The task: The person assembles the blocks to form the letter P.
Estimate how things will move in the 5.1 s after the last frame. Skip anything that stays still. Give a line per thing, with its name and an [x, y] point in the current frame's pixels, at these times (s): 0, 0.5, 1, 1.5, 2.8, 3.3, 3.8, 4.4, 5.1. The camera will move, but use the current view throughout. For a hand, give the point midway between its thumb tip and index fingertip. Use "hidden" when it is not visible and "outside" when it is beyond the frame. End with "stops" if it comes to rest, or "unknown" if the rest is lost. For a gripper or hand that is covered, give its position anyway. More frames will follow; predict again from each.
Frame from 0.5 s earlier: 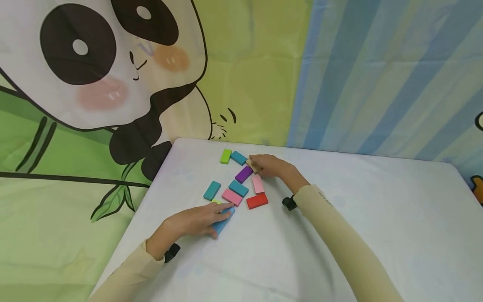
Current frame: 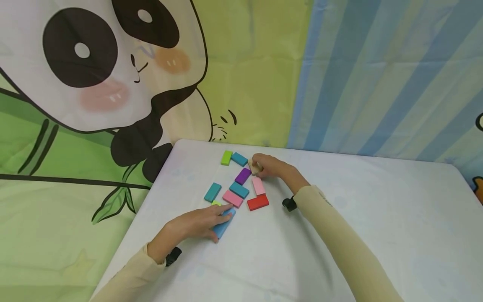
long light blue block: [223, 224] [215, 215] [180, 208] [180, 207] [171, 221] stops
beige wooden block: [254, 168] [252, 162] [197, 178] [189, 184] [181, 198] [184, 197] [186, 194] stops
teal block: [239, 190] [239, 190] [239, 190] [239, 190] [239, 190] [239, 190] [239, 190] [238, 190] [206, 176]
left hand: [224, 230] [213, 219] [178, 211] [177, 213] [168, 227] [169, 219] [178, 211] stops
right hand: [253, 172] [247, 166] [196, 181] [188, 188] [179, 203] [182, 204] [228, 191] [236, 197] [201, 178]

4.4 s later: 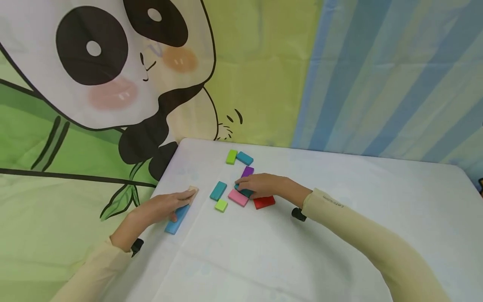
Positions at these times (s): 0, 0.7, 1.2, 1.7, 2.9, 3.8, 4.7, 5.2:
teal block: [244, 190] [212, 175] [197, 179] stops
purple block: [248, 172] [248, 172] [248, 172] [248, 172] [246, 172] [215, 161] [206, 165] [207, 165]
right hand: [242, 196] [207, 177] [193, 181] [194, 182] [246, 180] [214, 166] [204, 169] [238, 169]

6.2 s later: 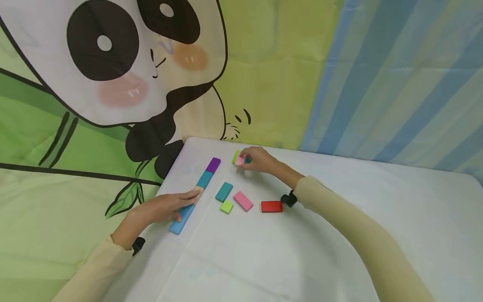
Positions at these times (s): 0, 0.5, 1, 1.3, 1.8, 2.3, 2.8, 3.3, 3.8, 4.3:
light pink block: [241, 160] [220, 152] stops
teal blue block: [248, 159] [248, 159] [248, 159] [248, 159] [251, 160] [226, 152] [236, 157] stops
right hand: [238, 163] [217, 155] [220, 151] [245, 150] [249, 163] [226, 156] [234, 160] [233, 159] [231, 159] [255, 162]

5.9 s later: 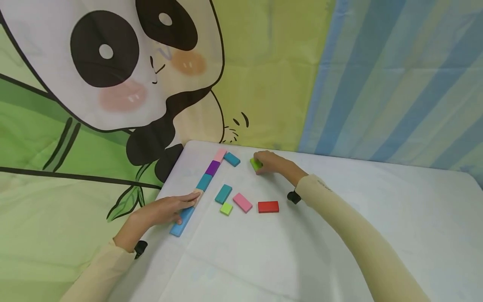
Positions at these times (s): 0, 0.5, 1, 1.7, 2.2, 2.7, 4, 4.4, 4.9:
lime green rectangular block: [256, 164] [240, 173] stops
teal block: [223, 194] [223, 194] [223, 194] [230, 202] [242, 199] [240, 190] [242, 185] stops
pink block: [242, 202] [242, 202] [242, 202] [242, 202] [242, 202] [242, 202] [262, 209] [247, 204] [235, 201]
right hand: [253, 170] [238, 176] [232, 177] [226, 203] [240, 202] [238, 194] [261, 210] [249, 207] [239, 206]

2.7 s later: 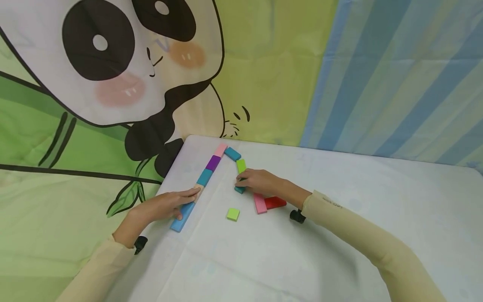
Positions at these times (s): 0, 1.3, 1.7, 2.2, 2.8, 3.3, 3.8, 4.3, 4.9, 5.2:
pink block: [260, 204] [263, 207] [248, 201] [236, 198] [231, 203] [229, 198] [231, 195] stops
red block: [275, 202] hidden hidden hidden hidden hidden [273, 197] [203, 202] [209, 203] [209, 203]
small lime green square block: [233, 214] [233, 214] [233, 214] [233, 214] [233, 214] [233, 214] [233, 214] [233, 214] [233, 214] [223, 220]
right hand: [239, 189] [262, 206] [250, 203] [240, 202] [234, 207] [237, 200] [267, 202] [203, 206] [219, 215] [229, 227]

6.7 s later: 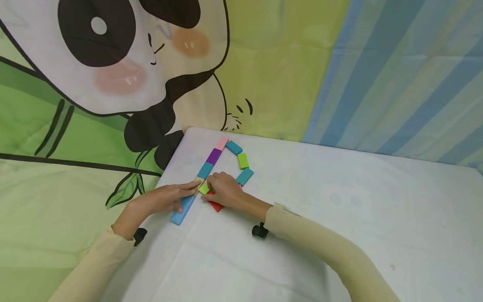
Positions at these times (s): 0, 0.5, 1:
right hand: [204, 195] [212, 203] unknown

